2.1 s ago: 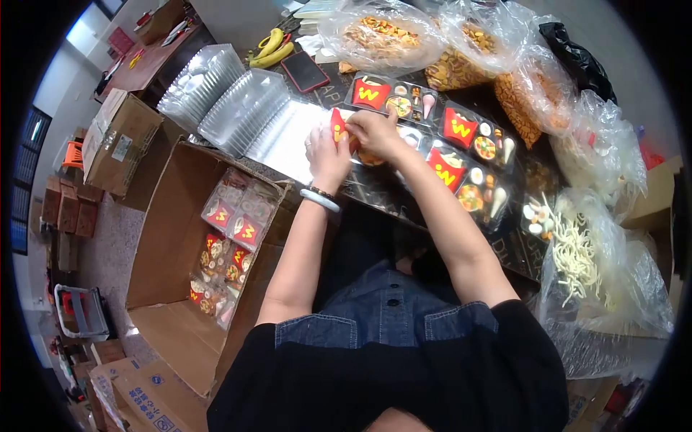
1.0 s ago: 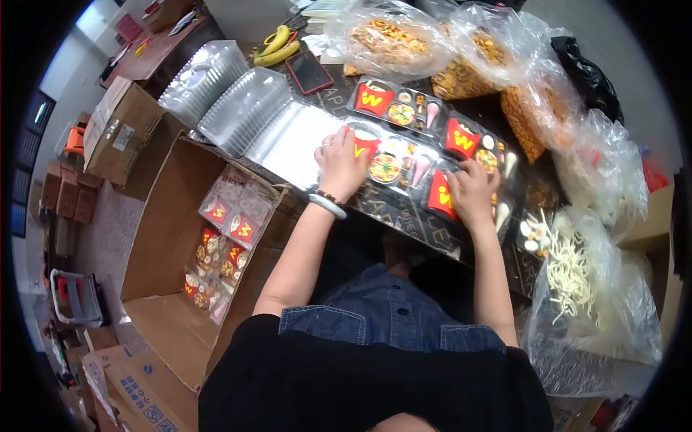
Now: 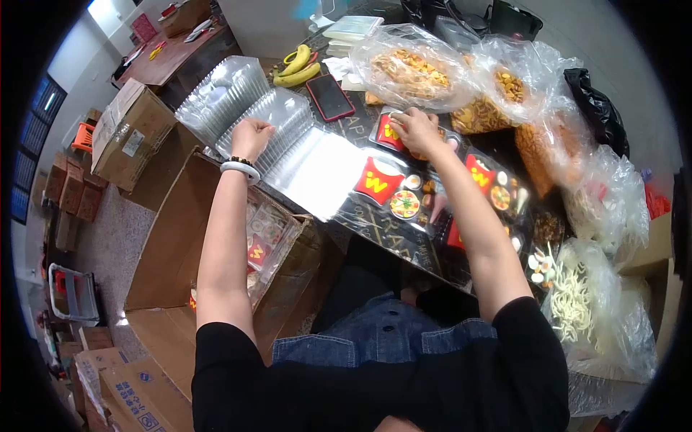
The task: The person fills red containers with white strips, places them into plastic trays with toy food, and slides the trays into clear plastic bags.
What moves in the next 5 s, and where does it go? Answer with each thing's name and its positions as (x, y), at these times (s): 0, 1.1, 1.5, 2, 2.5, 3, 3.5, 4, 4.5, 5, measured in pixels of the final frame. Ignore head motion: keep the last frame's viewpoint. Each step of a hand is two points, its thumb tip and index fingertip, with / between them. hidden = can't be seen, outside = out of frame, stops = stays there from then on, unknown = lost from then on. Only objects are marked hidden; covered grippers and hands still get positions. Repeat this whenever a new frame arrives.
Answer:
red fries container with yellow W: (378, 181) (378, 181) (378, 181) (378, 181) (391, 192) (383, 191) (386, 191) (383, 195) (380, 200) (325, 174)
clear toy food tray with pink cone: (405, 195) (405, 195) (405, 195) (405, 195) (416, 204) (408, 199) (411, 202) (407, 202) (403, 201) (358, 183)
clear plastic tray lid: (272, 121) (282, 124) (362, 171) (414, 189) (415, 198) (406, 194) (409, 200) (406, 199) (402, 198) (358, 181)
clear plastic bag: hidden hidden hidden hidden hidden (322, 169) (323, 170) (325, 176) (333, 175) (336, 173)
clear toy food tray with white cone: (484, 242) (484, 242) (497, 240) stops
left hand: (273, 128)/(267, 129) (255, 120)/(257, 109) (377, 151)/(390, 137) (403, 170)/(407, 152) (377, 182)/(369, 175) (353, 186)/(347, 169) (340, 185)/(332, 188) (330, 194)/(348, 171) (312, 181)/(321, 155) (328, 202)/(347, 169)
right hand: (391, 125)/(393, 120) (406, 142)/(415, 129) (458, 244)/(474, 214) (415, 244)/(429, 184) (415, 241)/(434, 189) (389, 223)/(397, 175) (392, 223)/(403, 177) unknown

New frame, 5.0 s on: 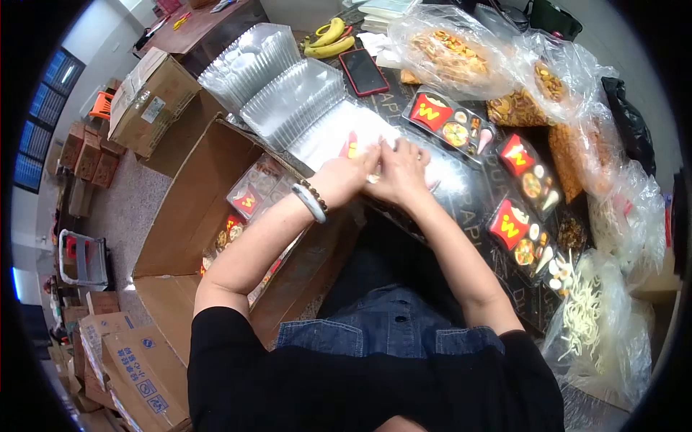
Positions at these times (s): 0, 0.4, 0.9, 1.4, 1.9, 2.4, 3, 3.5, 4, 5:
red fries container with yellow W: (355, 149) (362, 158) (413, 232) (462, 346) (459, 328) (466, 326) (459, 341) (436, 333) (460, 305) (477, 335)
clear toy food tray with pink cone: (389, 162) (399, 176) (423, 233) (459, 305) (456, 292) (462, 291) (456, 304) (434, 300) (449, 273) (470, 275)
clear plastic tray lid: (389, 160) (400, 173) (413, 210) (445, 270) (442, 268) (443, 267) (439, 275) (419, 268) (417, 215) (451, 237)
clear plastic bag: (368, 149) (389, 171) (414, 215) (449, 259) (445, 259) (447, 260) (441, 276) (420, 269) (416, 214) (454, 234)
left hand: (356, 178)/(379, 146) (356, 191)/(392, 154) (421, 277)/(480, 260) (430, 217)/(431, 216) (432, 203)/(445, 204) (429, 207)/(443, 202) (396, 241)/(408, 231) (402, 218)/(407, 217) (368, 188)/(373, 184) (435, 225)/(435, 194)
right hand: (365, 183)/(384, 139) (430, 202)/(452, 176) (449, 232)/(467, 207) (488, 220)/(489, 217) (442, 205)/(437, 194) (582, 201)/(570, 192) (483, 265)/(483, 260) (485, 270)/(487, 255) (484, 269)/(479, 263) (484, 242)/(499, 217)

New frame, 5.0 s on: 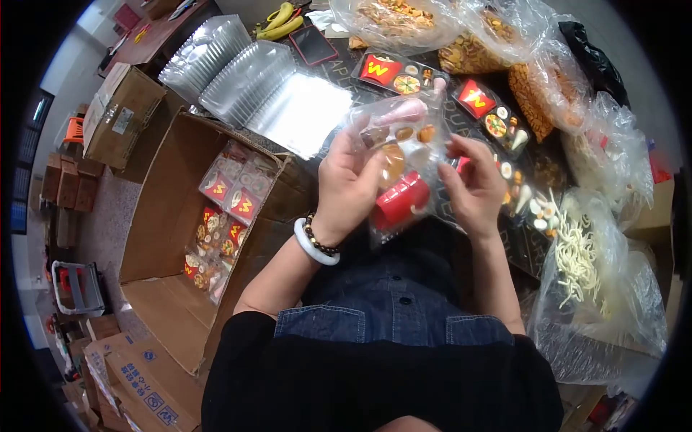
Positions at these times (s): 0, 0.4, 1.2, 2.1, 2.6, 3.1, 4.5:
red fries container with yellow W: (402, 201) (410, 229) (388, 239) (389, 254) (364, 248) (353, 249) (340, 155)
clear toy food tray with pink cone: (402, 166) (410, 207) (395, 210) (396, 223) (382, 219) (381, 227) (373, 158)
clear plastic tray lid: (402, 166) (410, 207) (395, 209) (396, 223) (382, 219) (381, 227) (373, 159)
clear plastic bag: (402, 160) (411, 203) (396, 204) (397, 219) (386, 216) (387, 223) (383, 157)
left hand: (383, 157)/(378, 127) (403, 171)/(398, 136) (391, 168)/(389, 141) (375, 180)/(385, 164) (376, 169)/(389, 156) (386, 195)/(399, 160) (392, 205)/(415, 158)
right hand: (440, 166)/(450, 137) (398, 144)/(396, 127) (410, 121)/(415, 139) (440, 194)/(437, 164) (447, 189)/(438, 177) (450, 192)/(452, 190) (436, 152)/(432, 155)

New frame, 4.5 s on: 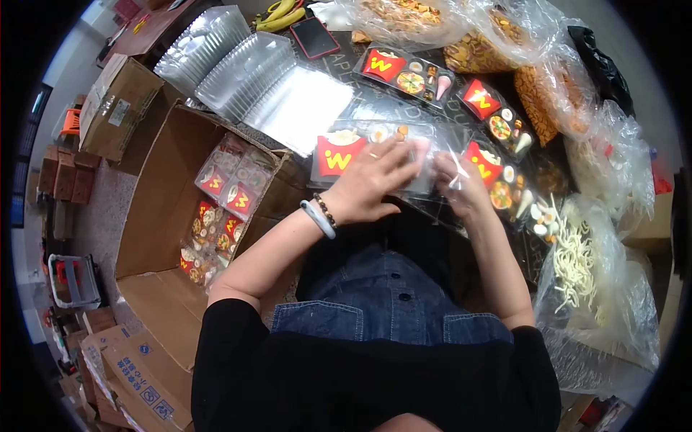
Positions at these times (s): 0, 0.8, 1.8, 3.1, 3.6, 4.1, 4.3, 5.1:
red fries container with yellow W: (339, 154) (393, 144) (400, 119) (416, 134) (422, 147) (422, 139) (417, 134) (435, 143)
clear toy food tray with pink cone: (374, 159) (426, 148) (430, 130) (416, 116) stops
clear plastic tray lid: (374, 159) (424, 146) hidden hidden hidden hidden hidden hidden
clear plastic bag: (385, 160) (379, 135) (342, 96) (342, 77) stops
left hand: (392, 207)/(418, 160) (317, 141)/(334, 104) (367, 121)/(387, 55) (411, 154)/(415, 120) (424, 165)/(429, 148) (429, 151)/(432, 127) (422, 144)/(424, 121) (438, 165)/(437, 122)
right hand: (439, 155)/(435, 157) (487, 152)/(483, 152) (489, 145)/(483, 145) (444, 109)/(443, 104) (428, 122)/(429, 117) (435, 143)/(438, 139) (427, 131)/(431, 131) (446, 139)/(441, 143)

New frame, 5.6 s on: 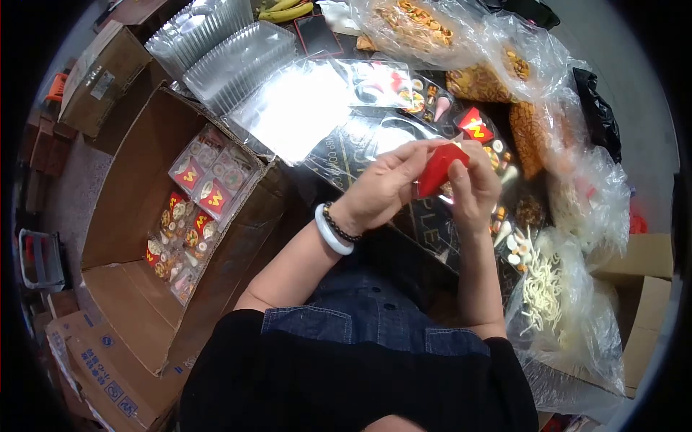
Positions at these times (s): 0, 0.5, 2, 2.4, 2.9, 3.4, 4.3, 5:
red fries container with yellow W: (441, 168) (443, 173) (409, 149) (394, 145) (399, 155) (393, 155) (369, 148) (363, 144)
clear toy food tray with pink cone: (416, 138) (416, 138) (416, 138) (416, 138) (416, 138) (416, 138) (416, 138) (396, 160)
clear plastic bag: (341, 86) (341, 86) (341, 86) (341, 86) (341, 86) (341, 86) (341, 86) (326, 84)
clear toy food tray with white cone: (497, 225) (497, 225) (497, 225) (497, 225) (497, 225) (497, 225) (484, 205) (481, 205)
left hand: (417, 149)/(435, 130) (434, 155)/(440, 137) (407, 141)/(403, 130) (394, 139)/(385, 122) (393, 150)/(387, 129) (390, 154)/(378, 132) (365, 152)/(350, 128) (322, 116)/(336, 82)
right hand: (446, 164)/(447, 163) (454, 164)/(449, 166) (426, 160)/(434, 132) (478, 206)/(476, 200) (464, 362)/(464, 364) (452, 364)/(457, 366) (454, 224)/(487, 171) (377, 184)/(397, 124)

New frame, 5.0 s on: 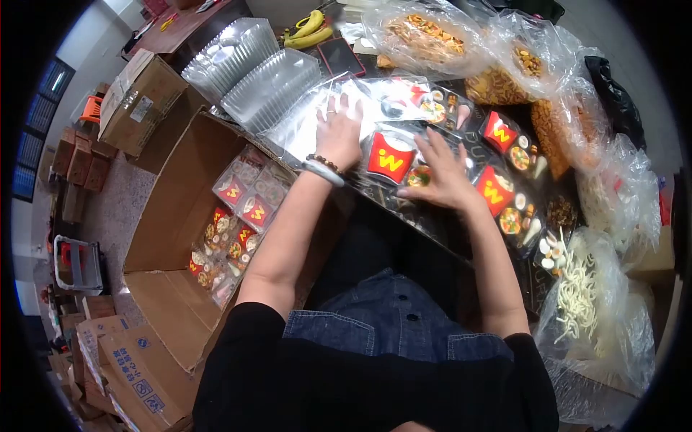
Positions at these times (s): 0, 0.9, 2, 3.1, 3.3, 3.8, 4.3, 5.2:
red fries container with yellow W: (390, 158) (390, 158) (390, 158) (390, 158) (390, 158) (389, 156) (390, 150) (402, 144)
clear plastic bag: (351, 103) (331, 103) (380, 106) (429, 72) (423, 63) (364, 78) stops
left hand: (349, 132)/(359, 100) (305, 105)/(297, 83) (326, 98)/(332, 92) (346, 25)/(344, 22) (334, 40)/(341, 33) (372, 147)/(364, 133) (361, 147)/(357, 131) (388, 128)/(392, 114)
right hand: (404, 192)/(418, 134) (411, 120)/(378, 80) (460, 118)/(454, 109) (563, 141)/(551, 145) (558, 167)/(564, 155) (413, 172)/(424, 143) (391, 136)/(393, 137) (405, 132)/(405, 135)

